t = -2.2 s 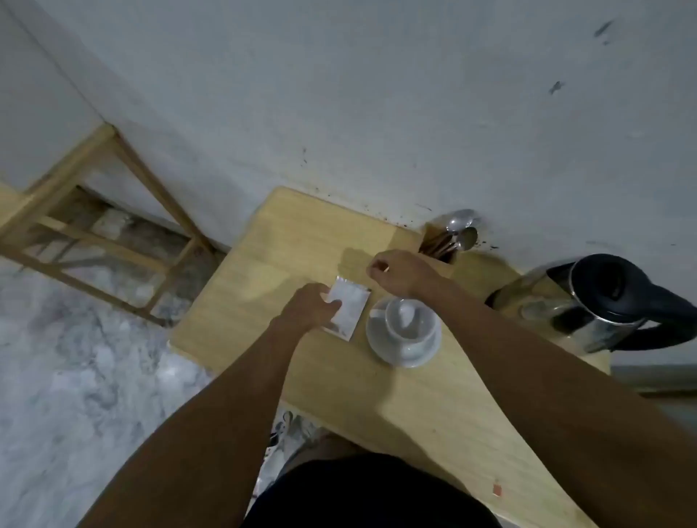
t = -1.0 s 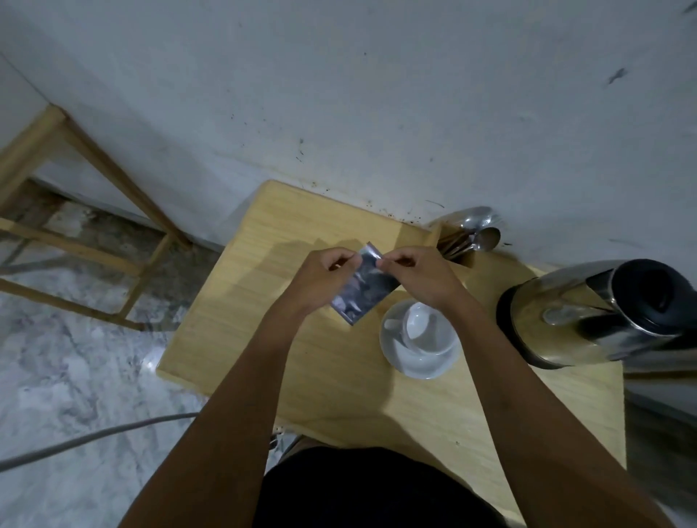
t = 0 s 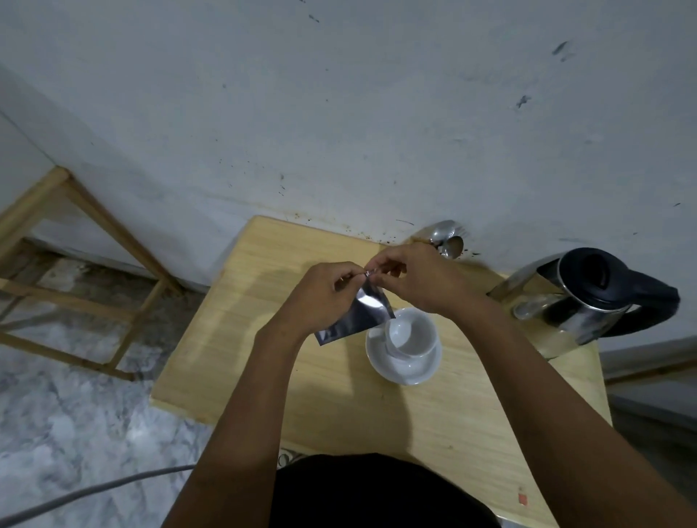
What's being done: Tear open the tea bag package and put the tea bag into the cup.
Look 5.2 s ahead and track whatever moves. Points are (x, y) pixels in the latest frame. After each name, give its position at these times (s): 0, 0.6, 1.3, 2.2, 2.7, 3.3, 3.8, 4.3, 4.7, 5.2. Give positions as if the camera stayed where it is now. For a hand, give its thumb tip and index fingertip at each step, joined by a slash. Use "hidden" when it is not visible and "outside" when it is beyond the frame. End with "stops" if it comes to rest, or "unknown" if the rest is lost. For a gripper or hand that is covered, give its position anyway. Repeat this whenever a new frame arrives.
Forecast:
silver foil tea packet: (357, 309) (358, 312) (364, 310) (343, 295) (314, 298) (312, 314) (358, 310) (414, 326) (432, 327) (423, 314)
narrow silver foil strip: hidden hidden hidden hidden (394, 287) (352, 361) stops
left hand: (361, 275)/(373, 281) (358, 266)/(373, 275) (362, 262)/(373, 272) (339, 254)/(351, 273) (310, 260)/(323, 270) (306, 283)/(317, 280) (357, 280)/(362, 282) (407, 301)/(399, 313) (416, 299)/(409, 303) (395, 314)/(398, 315)
right hand: (370, 277)/(366, 274) (370, 268)/(369, 270) (371, 271)/(372, 271) (375, 255)/(371, 261) (414, 279)/(407, 278) (345, 309)/(345, 311) (374, 302)/(377, 303) (407, 385)/(428, 334) (455, 344)/(452, 334) (446, 319)/(443, 316)

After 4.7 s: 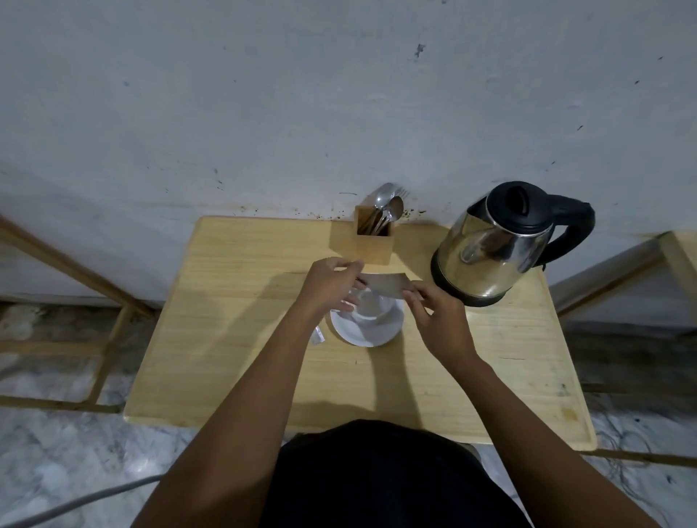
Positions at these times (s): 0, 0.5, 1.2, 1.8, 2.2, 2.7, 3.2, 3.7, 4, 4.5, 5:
silver foil tea packet: (383, 285) (374, 275) (371, 275) (372, 279) (374, 276) (372, 278) (373, 278) (372, 276) (373, 274) (372, 278) (373, 270)
left hand: (362, 262)/(359, 268) (350, 282)/(353, 282) (357, 279)/(356, 275) (358, 275)/(361, 272) (360, 271)/(363, 271) (365, 267)/(366, 267) (368, 265)/(368, 264) (360, 270)/(364, 270) (364, 267)/(367, 267) (361, 268)/(366, 268) (342, 247)/(351, 262)
right hand: (407, 296)/(403, 287) (396, 276)/(393, 273) (392, 264)/(391, 261) (389, 269)/(388, 266) (394, 273)/(392, 270) (393, 269)/(391, 267) (393, 271)/(393, 271) (391, 276)/(391, 275) (395, 272)/(395, 274) (394, 275)/(395, 279) (400, 277)/(400, 275)

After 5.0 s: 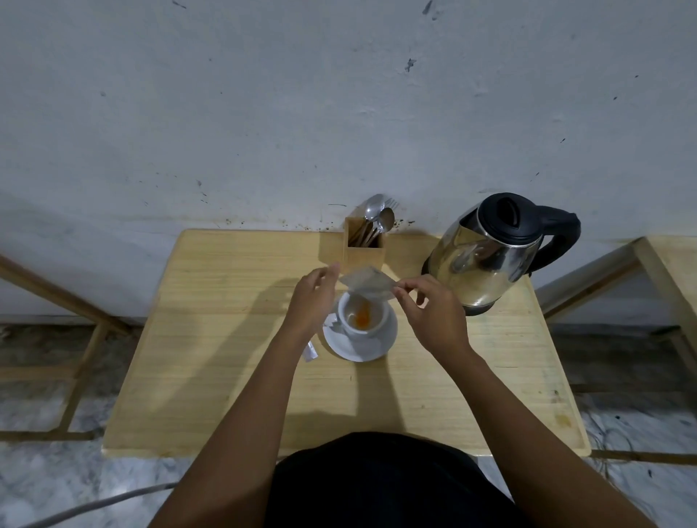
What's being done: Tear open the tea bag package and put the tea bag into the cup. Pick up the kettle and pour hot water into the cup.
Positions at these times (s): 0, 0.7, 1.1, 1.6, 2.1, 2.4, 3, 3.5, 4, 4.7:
silver foil tea packet: (368, 283) (300, 313) (300, 333) (294, 330) stops
steel electric kettle with black handle: (485, 251) (485, 251) (485, 251) (485, 251) (485, 251) (485, 251) (493, 253) (492, 251) (487, 253) (472, 290)
left hand: (336, 261)/(344, 275) (289, 308)/(289, 323) (299, 331)/(277, 311) (306, 342)/(296, 326) (340, 310)/(340, 307) (338, 310)/(339, 309) (338, 311)/(338, 310) (340, 310)/(338, 309) (340, 309)/(343, 312) (338, 314)/(339, 320)
right hand: (395, 290)/(395, 288) (353, 328)/(370, 285) (348, 328)/(367, 284) (349, 327)/(366, 287) (434, 290)/(438, 276) (538, 253)/(541, 241) (541, 218)/(547, 230) (538, 226)/(563, 241) (520, 223)/(562, 220) (447, 259)/(501, 250)

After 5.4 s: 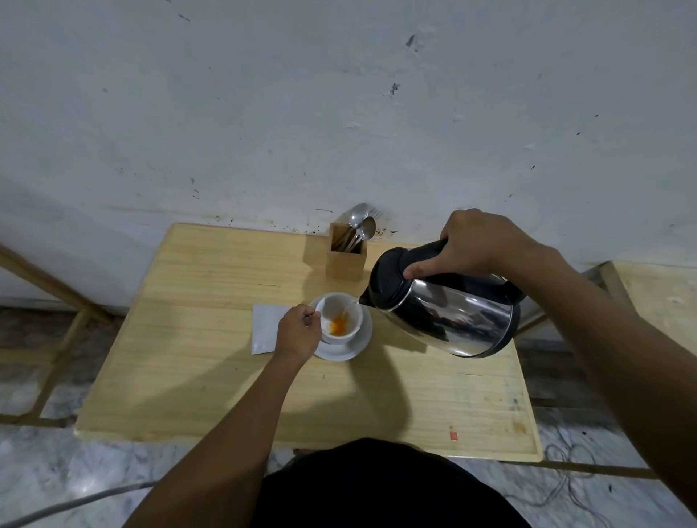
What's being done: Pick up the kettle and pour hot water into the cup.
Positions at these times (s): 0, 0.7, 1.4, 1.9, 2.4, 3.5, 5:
steel electric kettle with black handle: (441, 303) (453, 303) (456, 302) (453, 304) (454, 304) (454, 301) (454, 279)
right hand: (403, 272)/(462, 258) (410, 273)/(467, 254) (411, 271)/(464, 251) (410, 272)/(463, 255) (410, 274)/(463, 256) (409, 272)/(463, 253) (489, 243)/(519, 260)

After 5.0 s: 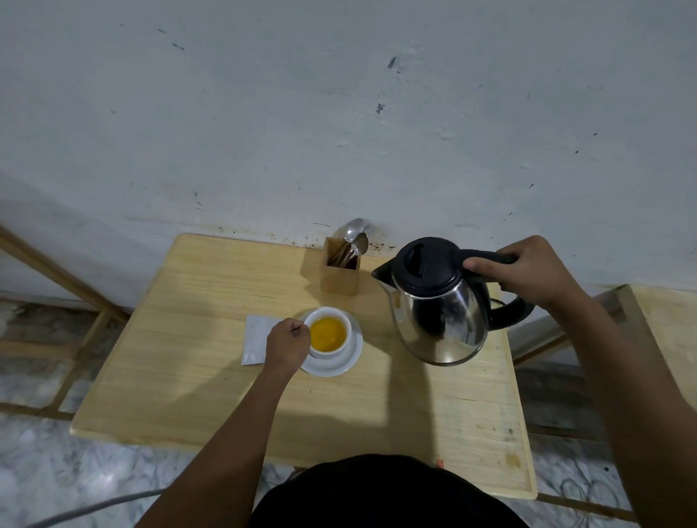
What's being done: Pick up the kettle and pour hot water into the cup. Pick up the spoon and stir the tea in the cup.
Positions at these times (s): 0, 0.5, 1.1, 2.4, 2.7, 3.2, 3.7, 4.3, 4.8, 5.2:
steel electric kettle with black handle: (437, 300) (449, 285) stops
metal spoon: hidden hidden hidden hidden hidden hidden (356, 250) (365, 229) (352, 331) (348, 333)
right hand: (466, 266)/(507, 283) (494, 246)/(522, 277) (506, 242)/(517, 277) (513, 242)/(514, 280) (506, 237)/(508, 237) (348, 263)/(359, 262) (355, 253)/(359, 257) (366, 224)/(364, 223) (358, 340)/(355, 344) (361, 334)/(354, 332)

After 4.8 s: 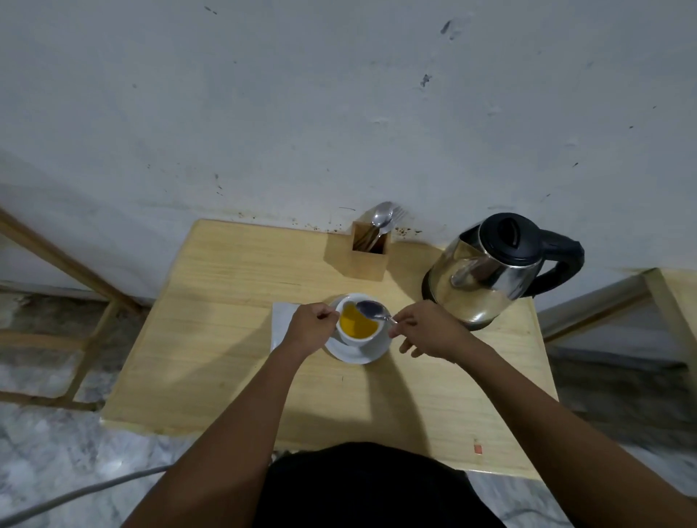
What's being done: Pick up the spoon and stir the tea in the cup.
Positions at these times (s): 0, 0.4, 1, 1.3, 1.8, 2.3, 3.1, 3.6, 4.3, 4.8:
metal spoon: (388, 318) (383, 320) (369, 307) (372, 315) (370, 310) (370, 314) (376, 321) (387, 320) stops
right hand: (396, 327)/(391, 330) (397, 320)/(388, 319) (385, 302)/(383, 305) (385, 303)/(389, 306) (382, 298)/(382, 297) (378, 302)/(379, 301) (393, 311)/(393, 313) (401, 331)/(397, 322) (406, 332)/(403, 325) (406, 333)/(402, 329)

